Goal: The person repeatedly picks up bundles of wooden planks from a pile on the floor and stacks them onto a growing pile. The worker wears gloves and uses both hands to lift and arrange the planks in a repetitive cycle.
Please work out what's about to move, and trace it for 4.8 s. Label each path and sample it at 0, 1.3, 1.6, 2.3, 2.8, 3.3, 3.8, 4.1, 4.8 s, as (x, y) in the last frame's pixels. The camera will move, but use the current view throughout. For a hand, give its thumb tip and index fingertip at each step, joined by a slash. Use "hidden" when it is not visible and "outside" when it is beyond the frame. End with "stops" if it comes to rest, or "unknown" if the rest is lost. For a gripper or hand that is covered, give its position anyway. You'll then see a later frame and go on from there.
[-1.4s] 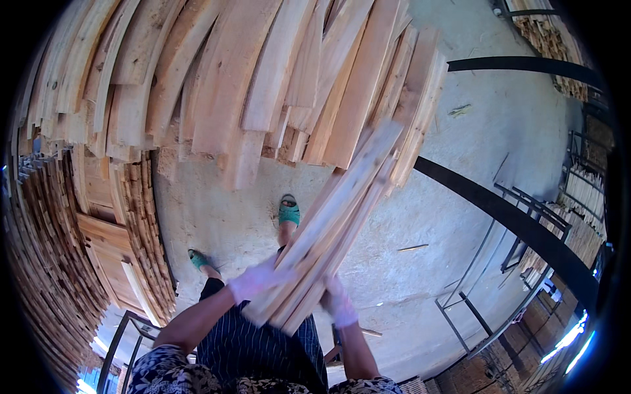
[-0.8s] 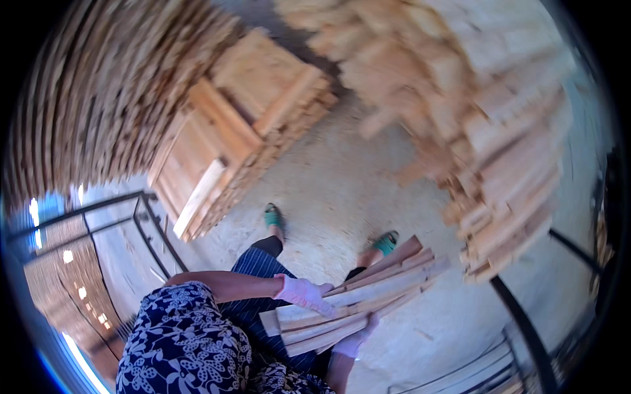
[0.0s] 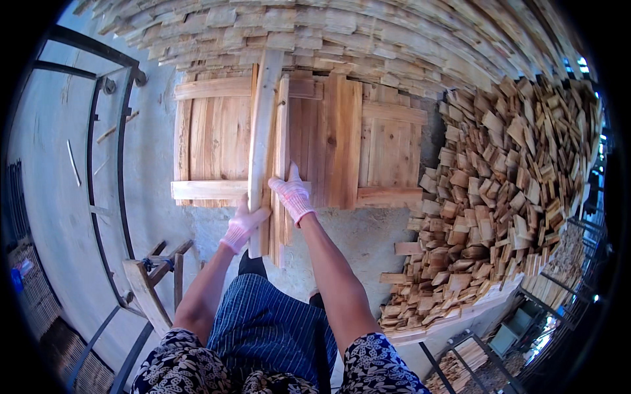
bundle of narrow wooden planks: (269, 158) (270, 154) (283, 149) (261, 163) hidden hidden hidden hidden hidden
long pale wooden slat: hidden hidden hidden hidden (216, 175) (217, 155) stops
pale wooden plank: hidden (391, 150) (400, 151) (378, 153) stops
wide tan wooden plank: hidden hidden hidden (268, 155) (268, 155) (288, 161) (411, 156) (398, 151) (405, 150)
light wooden plank: hidden hidden hidden hidden hidden (250, 153) (273, 150) (269, 150) (410, 143)
left hand: (268, 213)/(247, 196) (303, 168)/(274, 134) (289, 149)/(252, 120) (265, 157)/(235, 131) (221, 162)/(197, 145) (258, 142)/(235, 124) (268, 147)/(247, 125) (265, 148)/(245, 127) (398, 161)/(377, 140)
right hand: (274, 180)/(289, 167) (380, 180)/(399, 164) (392, 174)/(402, 164) (406, 208)/(401, 184) (384, 192)/(383, 174) (285, 171)/(299, 156) (404, 160)/(420, 153) (387, 158)/(404, 146) (400, 169)/(404, 156)

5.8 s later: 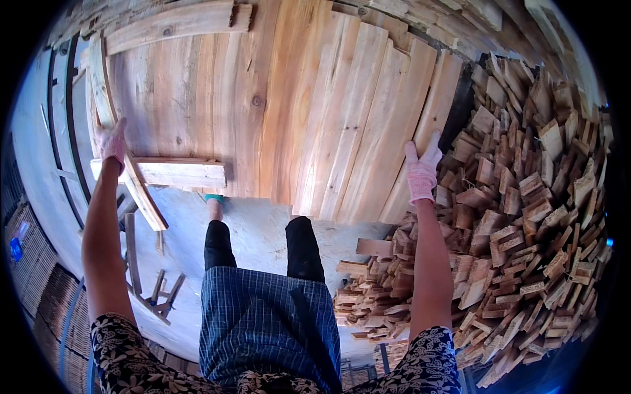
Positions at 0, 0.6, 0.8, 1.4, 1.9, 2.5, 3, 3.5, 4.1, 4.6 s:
long pale wooden slat: (113, 143) (226, 237) (272, 233) (288, 214) (253, 207) (349, 60) (356, 56) stops
reddish wooden plank: hidden hidden hidden hidden hidden hidden hidden hidden (377, 333) (316, 185)
light wooden plank: (427, 138) (424, 140) (427, 138) (426, 137) (408, 140) stops
left hand: (124, 118)/(106, 124) (215, 232)/(221, 219) (273, 231)/(270, 228) (289, 209)/(295, 206) (270, 219)/(283, 192) (293, 137)/(280, 110) (285, 120)/(273, 96) (276, 268)/(278, 248) (323, 318)/(350, 299) (249, 188)/(281, 145)
right hand: (409, 145)/(438, 133) (406, 141)/(436, 129) (408, 142)/(438, 131) (411, 137)/(443, 128) (322, 236)/(314, 193) (379, 80)/(358, 51) (318, 244)/(332, 224) (370, 326)/(376, 318) (236, 279)/(248, 262) (284, 300)/(290, 289)

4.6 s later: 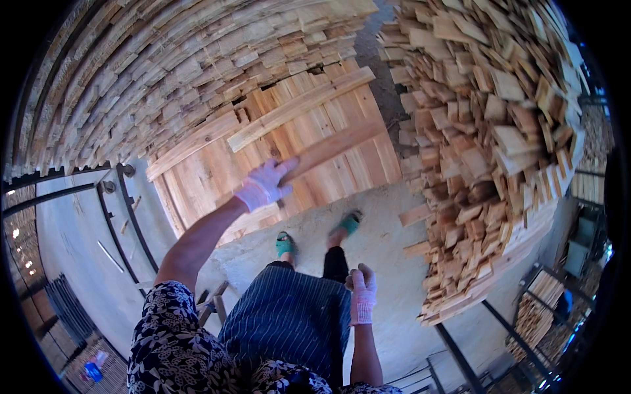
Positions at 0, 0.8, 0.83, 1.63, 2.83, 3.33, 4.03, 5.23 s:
reddish wooden plank: (311, 158) (310, 101) (311, 101) (303, 98) stops
pinkish-brown wooden plank: hidden hidden hidden hidden (501, 268) (492, 277) (456, 323) (328, 183)
left hand: (288, 191)/(293, 161) (305, 119)/(310, 101) (305, 118)/(310, 100) (305, 133)/(312, 110) (471, 285)/(484, 271) (476, 295)/(474, 274) (408, 352)/(421, 329) (298, 212)/(297, 186)
right hand: (353, 271)/(357, 264) (385, 176)/(392, 149) (385, 175)/(392, 148) (367, 186)/(376, 169) (464, 282)/(463, 280) (465, 288)/(461, 282) (452, 324)/(441, 313) (360, 174)/(337, 174)

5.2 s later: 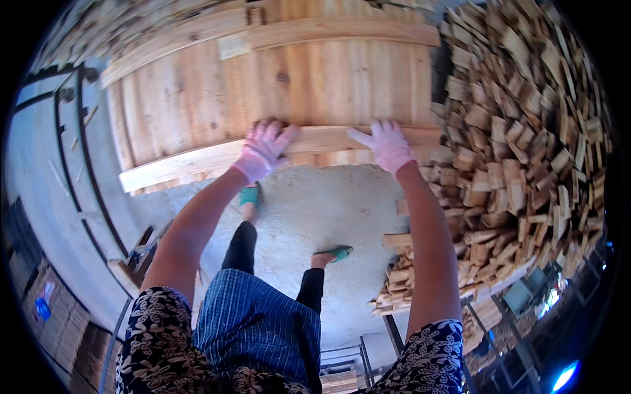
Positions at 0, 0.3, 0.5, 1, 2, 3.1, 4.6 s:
pinkish-brown wooden plank: (340, 139) (342, 140) (345, 141) (356, 140) stops
bundle of pale knotty planks: hidden hidden hidden hidden (452, 282) (366, 311) (160, 121)
left hand: (285, 163)/(296, 129) (276, 162)/(289, 132) (277, 158)/(286, 128) (282, 178)/(290, 152) (417, 305)/(418, 277) (348, 330)/(348, 298) (140, 149)/(123, 131)
right hand: (379, 141)/(350, 131) (373, 141)/(346, 130) (364, 143)/(343, 131) (336, 288)/(345, 273) (442, 299)/(439, 287) (374, 320)/(358, 302) (206, 126)/(228, 91)

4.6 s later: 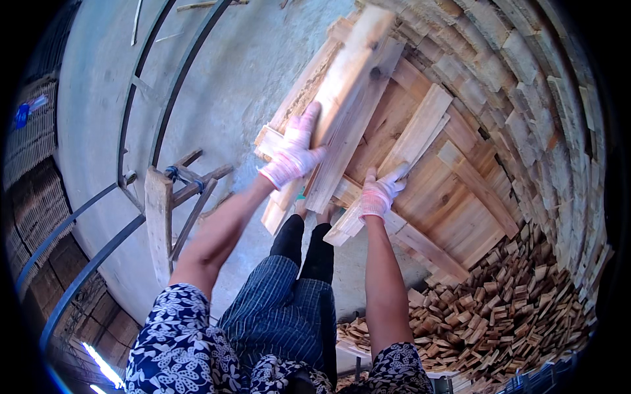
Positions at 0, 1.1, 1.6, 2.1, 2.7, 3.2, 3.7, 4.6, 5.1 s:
bundle of pale knotty planks: (350, 133) (346, 122) (325, 109) (323, 114) (321, 117) (310, 102) (309, 107) (323, 110) (329, 112)
left hand: (326, 148)/(313, 104) (304, 111)/(295, 84) (296, 99)/(291, 88) (296, 100)/(295, 89) (289, 99)/(283, 84) (267, 85)/(260, 74) (267, 103)/(269, 84) (323, 61)/(307, 52) (305, 71)/(310, 54)
right hand: (372, 169)/(409, 166) (365, 148)/(397, 136) (314, 113)/(343, 100) (368, 116)/(382, 121) (347, 112)/(368, 116) (311, 150)/(328, 148) (303, 157)/(319, 153) (372, 90)/(398, 87) (362, 102)/(386, 92)

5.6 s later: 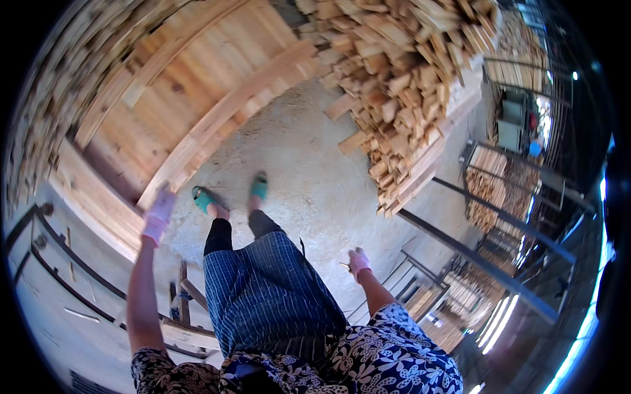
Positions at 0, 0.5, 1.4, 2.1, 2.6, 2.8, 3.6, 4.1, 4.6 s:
bundle of wide wooden planks: hidden hidden (419, 162) (401, 178) (374, 220) (364, 227) (303, 188) (185, 95) (179, 102)
left hand: (170, 204)/(167, 188) (319, 223)/(310, 216) (401, 175)/(386, 168) (387, 198)/(374, 176) (370, 233)/(352, 215) (371, 241)/(347, 225) (309, 243)/(276, 207) (193, 156)/(166, 151) (148, 168)/(125, 165)
right hand: (350, 252)/(352, 248) (383, 206)/(382, 205) (410, 170)/(407, 178) (388, 196)/(377, 187) (380, 237)/(362, 234) (371, 237)/(355, 232) (325, 204)/(302, 200) (206, 97)/(233, 64) (220, 94)/(241, 67)

